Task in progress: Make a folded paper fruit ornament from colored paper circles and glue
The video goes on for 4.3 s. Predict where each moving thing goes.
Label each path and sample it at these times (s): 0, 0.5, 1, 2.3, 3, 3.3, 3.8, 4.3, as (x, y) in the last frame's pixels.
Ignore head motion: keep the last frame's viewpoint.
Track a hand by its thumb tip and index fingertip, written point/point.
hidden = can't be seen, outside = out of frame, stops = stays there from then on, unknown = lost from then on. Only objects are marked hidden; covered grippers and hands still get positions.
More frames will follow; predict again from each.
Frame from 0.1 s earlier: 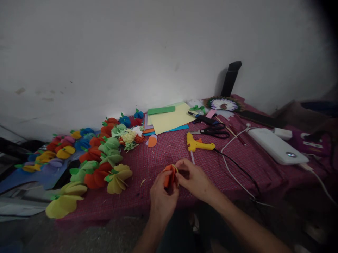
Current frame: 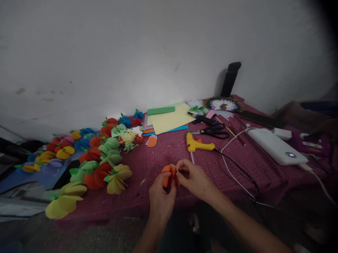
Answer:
orange and yellow folded paper ornament: (170, 176) (169, 173) (169, 175) (171, 169) stops
left hand: (173, 182)/(172, 174) (169, 176)/(170, 177) (168, 177)/(169, 179) (169, 175)/(171, 168) (169, 174)/(171, 170) stops
right hand: (177, 174)/(176, 171) (177, 177)/(174, 172) (178, 175)/(173, 175) (176, 175)/(172, 177) stops

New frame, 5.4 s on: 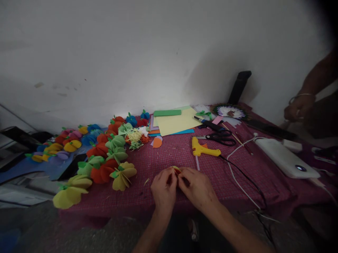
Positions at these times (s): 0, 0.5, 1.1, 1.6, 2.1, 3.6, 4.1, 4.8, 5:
orange and yellow folded paper ornament: (176, 171) (175, 169) (174, 170) (175, 170) (175, 171) (175, 177) (177, 179) (176, 176) (174, 175)
right hand: (181, 176)/(177, 179) (180, 174)/(175, 171) (179, 175)/(174, 174) (180, 174)/(175, 172) (181, 176)/(175, 173) (180, 174)/(176, 172) stops

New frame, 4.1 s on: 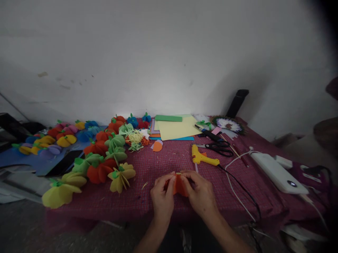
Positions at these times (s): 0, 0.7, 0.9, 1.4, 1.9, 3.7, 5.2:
orange and yellow folded paper ornament: (178, 184) (177, 181) (176, 180) (178, 182) (175, 180) (180, 173) (179, 173)
left hand: (173, 179)/(175, 177) (174, 178)/(175, 175) (172, 177)/(173, 175) (173, 177)/(174, 175) (172, 178)/(171, 174) (173, 182)/(166, 170) (175, 180)/(174, 182)
right hand: (184, 177)/(180, 177) (184, 179)/(180, 176) (184, 180)/(180, 177) (185, 177)/(180, 176) (186, 184)/(180, 181) (191, 176)/(187, 176) (189, 177)/(186, 177)

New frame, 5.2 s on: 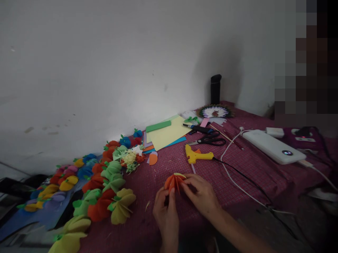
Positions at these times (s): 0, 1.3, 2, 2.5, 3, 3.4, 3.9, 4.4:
left hand: (172, 191)/(173, 193) (175, 192)/(175, 188) (171, 195)/(178, 189) (176, 193)/(178, 189) (179, 193)/(180, 193) (174, 191)/(176, 193) (173, 190)/(176, 195) (172, 192)/(176, 192)
right hand: (185, 184)/(181, 185) (184, 186)/(180, 187) (190, 188)/(179, 186) (183, 192)/(176, 189) (185, 190)/(178, 191) stops

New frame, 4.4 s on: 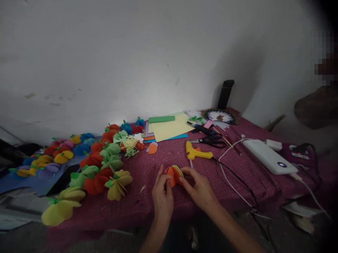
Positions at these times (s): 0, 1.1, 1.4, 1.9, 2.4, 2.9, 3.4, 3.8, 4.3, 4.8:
left hand: (169, 180)/(173, 180) (171, 182)/(175, 174) (176, 183)/(176, 174) (176, 183)/(176, 173) (176, 185)/(177, 174) (178, 186)/(178, 175) (174, 182)/(176, 178) (172, 180)/(175, 178) (172, 179)/(172, 183) (171, 180)/(171, 174)
right hand: (182, 178)/(179, 172) (182, 178)/(179, 180) (182, 178)/(179, 180) (181, 176)/(179, 180) (180, 174)/(179, 177) (179, 174)/(178, 175) (184, 174)/(180, 169) (182, 178)/(176, 174) (184, 177)/(178, 176) (186, 177)/(183, 175)

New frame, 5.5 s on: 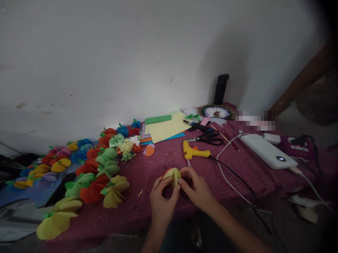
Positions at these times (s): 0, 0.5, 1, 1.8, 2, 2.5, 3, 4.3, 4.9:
orange and yellow folded paper ornament: (173, 177) (172, 178) (172, 180) (173, 180) (171, 180) (174, 186) (176, 192) (166, 184) (168, 192)
left hand: (176, 186)/(174, 178) (168, 182)/(170, 183) (166, 181)/(163, 180) (174, 186)/(173, 182) (166, 183)/(168, 187) (165, 192)/(166, 187) (165, 200)/(169, 200) (178, 217)/(174, 191) (163, 206)/(170, 195)
right hand: (180, 180)/(179, 175) (182, 179)/(180, 175) (183, 177)/(181, 174) (181, 180)/(179, 175) (181, 178)/(180, 172) (186, 184)/(183, 184) (188, 190)/(183, 189) (169, 215)/(162, 185) (171, 229)/(168, 189)

